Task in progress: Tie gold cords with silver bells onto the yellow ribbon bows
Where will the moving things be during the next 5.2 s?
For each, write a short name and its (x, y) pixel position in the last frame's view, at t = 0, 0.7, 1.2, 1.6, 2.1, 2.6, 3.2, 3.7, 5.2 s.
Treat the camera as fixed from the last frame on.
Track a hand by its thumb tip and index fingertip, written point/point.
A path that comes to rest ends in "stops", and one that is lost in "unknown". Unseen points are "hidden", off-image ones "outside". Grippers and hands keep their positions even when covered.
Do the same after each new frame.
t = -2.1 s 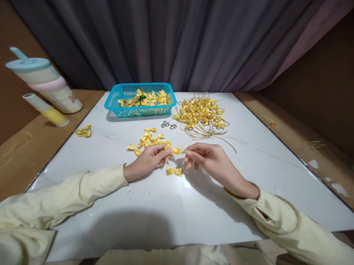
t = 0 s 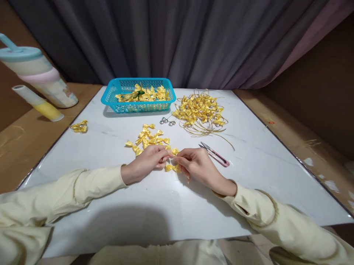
yellow ribbon bow: (172, 151) (174, 148) (173, 150) (173, 151) (177, 156) (175, 155) (176, 163) (178, 162) (175, 155)
needle with gold thread: (173, 157) (173, 154) (178, 151) (180, 151) (184, 150) hidden hidden hidden (173, 149)
left hand: (175, 152)/(162, 158) (172, 151)/(166, 161) (172, 152)/(169, 147) (174, 158)/(179, 147) (174, 153)/(181, 153) (178, 157)/(178, 153) (179, 162)/(178, 148) (180, 160)/(179, 155) (177, 153)/(178, 157)
right hand: (175, 158)/(178, 169) (176, 151)/(180, 159) (183, 154)/(185, 147) (174, 161)/(173, 161) (187, 153)/(187, 146) (179, 153)/(177, 145) (179, 159)/(174, 147) (183, 156)/(181, 145) (171, 144)/(174, 164)

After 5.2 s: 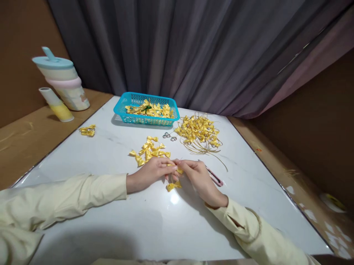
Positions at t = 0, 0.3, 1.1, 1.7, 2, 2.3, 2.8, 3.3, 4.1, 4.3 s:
yellow ribbon bow: (177, 169) (178, 170) (178, 175) (179, 178) (177, 175) (183, 191) stops
needle with gold thread: (176, 163) (182, 152) (232, 114) (221, 115) (184, 134) (178, 139) (178, 141) (178, 141) (171, 141) (171, 140)
left hand: (179, 167)/(179, 172) (180, 167)/(179, 173) (179, 172)/(179, 177) (181, 173)/(180, 180) (179, 172)/(177, 180) (177, 192)/(179, 194) stops
right hand: (176, 159)/(176, 178) (190, 137)/(184, 143) (241, 105)/(238, 107) (219, 114)/(219, 118) (188, 137)/(186, 137) (185, 139)/(182, 143) (184, 140)/(181, 144) (185, 140)/(180, 144) (172, 144)/(170, 143) (172, 143)/(170, 145)

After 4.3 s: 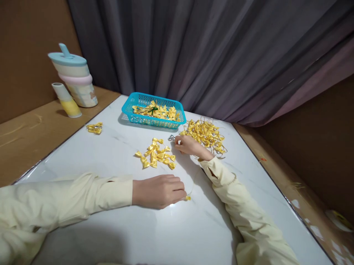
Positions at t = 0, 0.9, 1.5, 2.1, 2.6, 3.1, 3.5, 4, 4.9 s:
yellow ribbon bow: (188, 198) (184, 170) (182, 162) (179, 158) (179, 157) (189, 158) (186, 165) stops
needle with gold thread: (176, 144) hidden hidden (300, 157) (242, 169) (202, 177) (194, 176) (191, 177) (186, 174)
silver bell: (178, 143) hidden hidden (252, 161) (218, 171) (188, 179) (174, 183) stops
left hand: (181, 198)/(181, 199) (179, 168)/(181, 169) (180, 162)/(180, 165) (179, 159)/(178, 164) (179, 157)/(179, 160) (186, 158)/(184, 166) (186, 165)/(181, 173) (183, 166)/(179, 173) (184, 167)/(180, 174)

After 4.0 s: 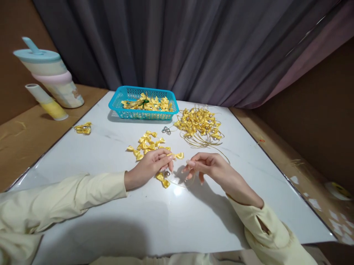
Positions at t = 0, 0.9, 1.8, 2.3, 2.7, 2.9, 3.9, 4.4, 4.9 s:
yellow ribbon bow: (176, 156) (177, 156) (174, 162) (177, 160) (181, 167) (182, 175) (186, 154) stops
needle with gold thread: (185, 166) (180, 163) hidden hidden (187, 155) (186, 180) (206, 115) (222, 118) (221, 118)
silver bell: (166, 174) (167, 174) (168, 178) (167, 176) hidden hidden hidden (178, 165) (185, 159)
left hand: (176, 156)/(173, 163) (177, 157)/(175, 164) (177, 163)/(173, 171) (177, 161)/(176, 168) (176, 168)/(177, 175) (176, 176)/(180, 182) (179, 158)/(182, 166) (178, 157)/(182, 163) (178, 156)/(181, 162)
right hand: (186, 162)/(189, 171) (182, 161)/(183, 168) (182, 172)/(176, 174) (185, 169)/(179, 173) (188, 150)/(189, 145) (178, 165)/(180, 154) (207, 113)/(217, 109) (230, 112)/(237, 108) (222, 114)/(227, 107)

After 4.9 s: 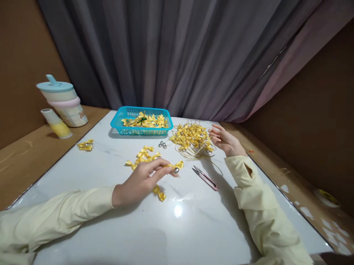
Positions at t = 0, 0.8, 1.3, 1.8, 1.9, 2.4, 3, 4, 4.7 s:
yellow ribbon bow: (176, 166) (173, 167) (173, 167) (171, 168) (171, 169) (169, 164) (173, 173) (174, 173) (150, 220)
needle with gold thread: (209, 133) hidden hidden hidden hidden (177, 162) (179, 190) (180, 187) (187, 162)
silver bell: (176, 170) (172, 173) (172, 172) (171, 171) (171, 170) (170, 169) (171, 178) (172, 175) (146, 225)
left hand: (170, 168)/(174, 173) (169, 170)/(170, 173) (169, 170)/(171, 171) (167, 172)/(170, 173) (167, 173)/(170, 173) (166, 168)/(168, 170) (169, 174)/(169, 180) (168, 173)/(168, 166) (174, 189)/(178, 191)
right hand: (209, 129)/(212, 124) (173, 170)/(175, 181) (173, 171)/(175, 182) (174, 178)/(172, 177) (173, 175)/(172, 179) (178, 163)/(177, 165) (174, 175)/(179, 184) (174, 171)/(180, 180) (198, 128)/(194, 134)

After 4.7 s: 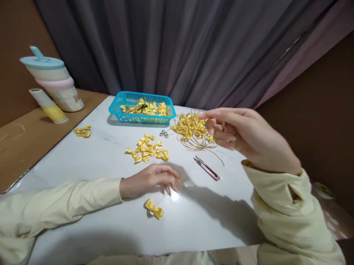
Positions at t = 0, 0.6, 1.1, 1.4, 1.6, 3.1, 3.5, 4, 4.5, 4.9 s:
yellow ribbon bow: (154, 209) (215, 169) (173, 180) (174, 169) (175, 176) (176, 168) (176, 172) (178, 182) (181, 182) (181, 183)
needle with gold thread: (194, 151) (256, 122) (262, 113) (280, 149) (250, 182) (173, 179) (180, 175) (176, 172) (181, 172) (178, 172)
silver bell: (150, 213) hidden hidden hidden hidden hidden (173, 179) (175, 184) (178, 183) (178, 185)
left hand: (177, 178)/(181, 180) (201, 180)/(191, 156) (196, 192)/(194, 181) (186, 176)/(183, 166) (189, 184)/(192, 170) (173, 167)/(170, 174) (173, 171)/(168, 178) (179, 171)/(169, 182) (180, 172)/(173, 182) (180, 174)/(173, 184)
right hand: (209, 115)/(204, 120) (296, 33)/(273, 37) (301, 48)/(289, 38) (311, 119)/(302, 109) (244, 164)/(241, 166) (176, 176)/(177, 184) (184, 175)/(186, 183) (178, 170)/(181, 182) (180, 168)/(183, 178) (178, 167)/(176, 168)

